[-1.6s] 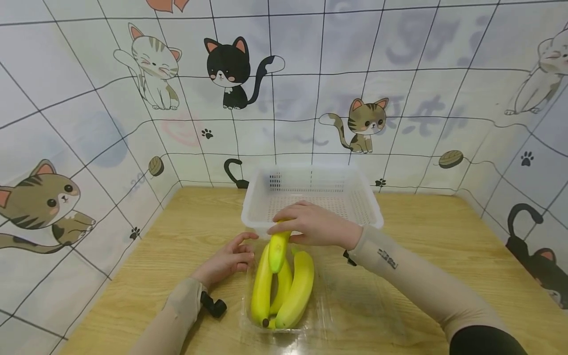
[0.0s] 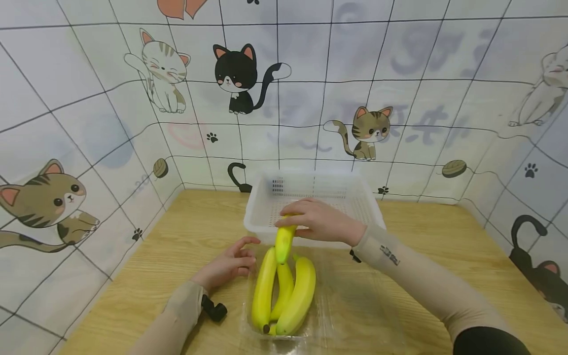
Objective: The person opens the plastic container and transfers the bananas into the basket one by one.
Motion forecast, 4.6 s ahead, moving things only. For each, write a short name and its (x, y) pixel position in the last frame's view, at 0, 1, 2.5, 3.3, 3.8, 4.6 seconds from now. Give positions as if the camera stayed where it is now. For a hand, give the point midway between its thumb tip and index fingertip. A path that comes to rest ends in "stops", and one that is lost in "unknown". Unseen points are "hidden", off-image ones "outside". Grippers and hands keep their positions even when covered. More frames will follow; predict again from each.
small yellow banana: (285, 239) (285, 222) (283, 206) (283, 198) (280, 195) (284, 193)
right hand: (288, 232) (288, 216) (288, 200) (287, 194) stops

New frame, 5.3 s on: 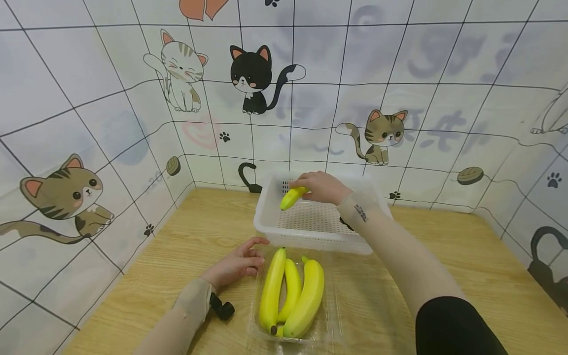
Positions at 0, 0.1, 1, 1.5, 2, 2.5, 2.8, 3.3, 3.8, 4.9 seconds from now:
small yellow banana: (294, 195) (293, 196) (292, 195) (289, 196) (290, 194) (288, 195) (288, 196) (287, 198) (287, 200) (285, 213)
right hand: (300, 193) (299, 194) (297, 193) (295, 194) (295, 193) (294, 194) (294, 195) (293, 197) (293, 199) (292, 209)

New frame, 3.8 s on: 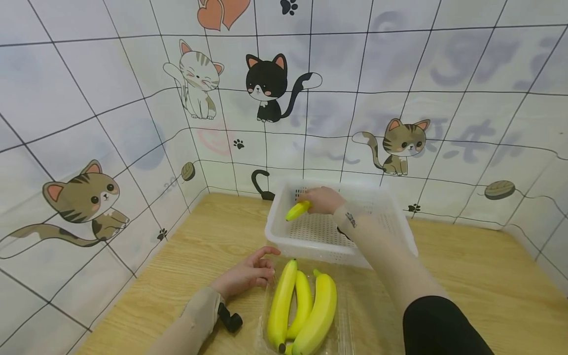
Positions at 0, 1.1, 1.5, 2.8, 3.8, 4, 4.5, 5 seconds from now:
small yellow banana: (300, 208) (298, 222) (299, 219) (304, 214) stops
right hand: (306, 208) (304, 218) (304, 210) (307, 203) (301, 274) (298, 287) (297, 309) (311, 331)

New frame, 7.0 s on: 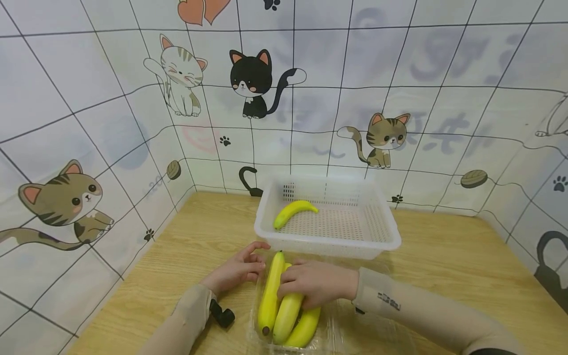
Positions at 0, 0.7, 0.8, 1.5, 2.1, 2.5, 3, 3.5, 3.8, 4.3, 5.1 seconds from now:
large pale yellow banana: (290, 307) (290, 306) (290, 306) (289, 304) (286, 302) (285, 303) (286, 303) (287, 301) (287, 299) (287, 295) (286, 288)
right hand: (293, 303) (295, 304) (295, 302) (294, 295) (291, 293) (290, 297) (289, 298) (291, 295) (292, 293) (292, 288) (291, 279)

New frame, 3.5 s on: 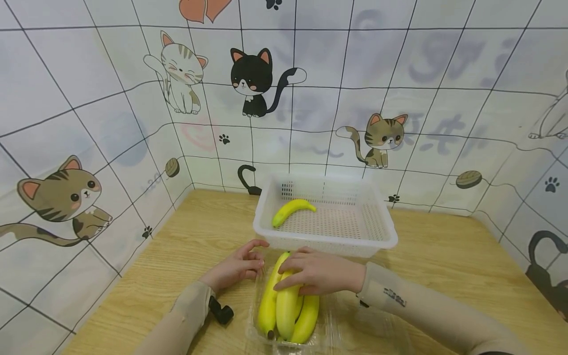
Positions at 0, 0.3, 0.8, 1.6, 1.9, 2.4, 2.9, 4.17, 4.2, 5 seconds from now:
large pale yellow banana: (287, 298) (287, 295) (287, 292) (287, 284) (286, 279) (287, 268) (287, 251) (291, 223) (291, 223) (290, 214)
right hand: (290, 292) (291, 290) (291, 285) (290, 276) (291, 272) (292, 261) (294, 245) (298, 218) (298, 218) (296, 210)

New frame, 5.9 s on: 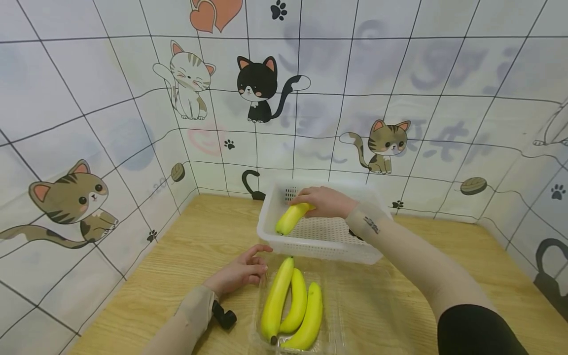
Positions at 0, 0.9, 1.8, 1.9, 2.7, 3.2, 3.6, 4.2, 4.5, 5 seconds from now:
large pale yellow banana: (294, 215) (293, 217) (296, 221) (296, 221) (297, 223) stops
right hand: (300, 212) (300, 215) (300, 221) (300, 221) (302, 224) (302, 225) (301, 228) (303, 227) (308, 222) (309, 217)

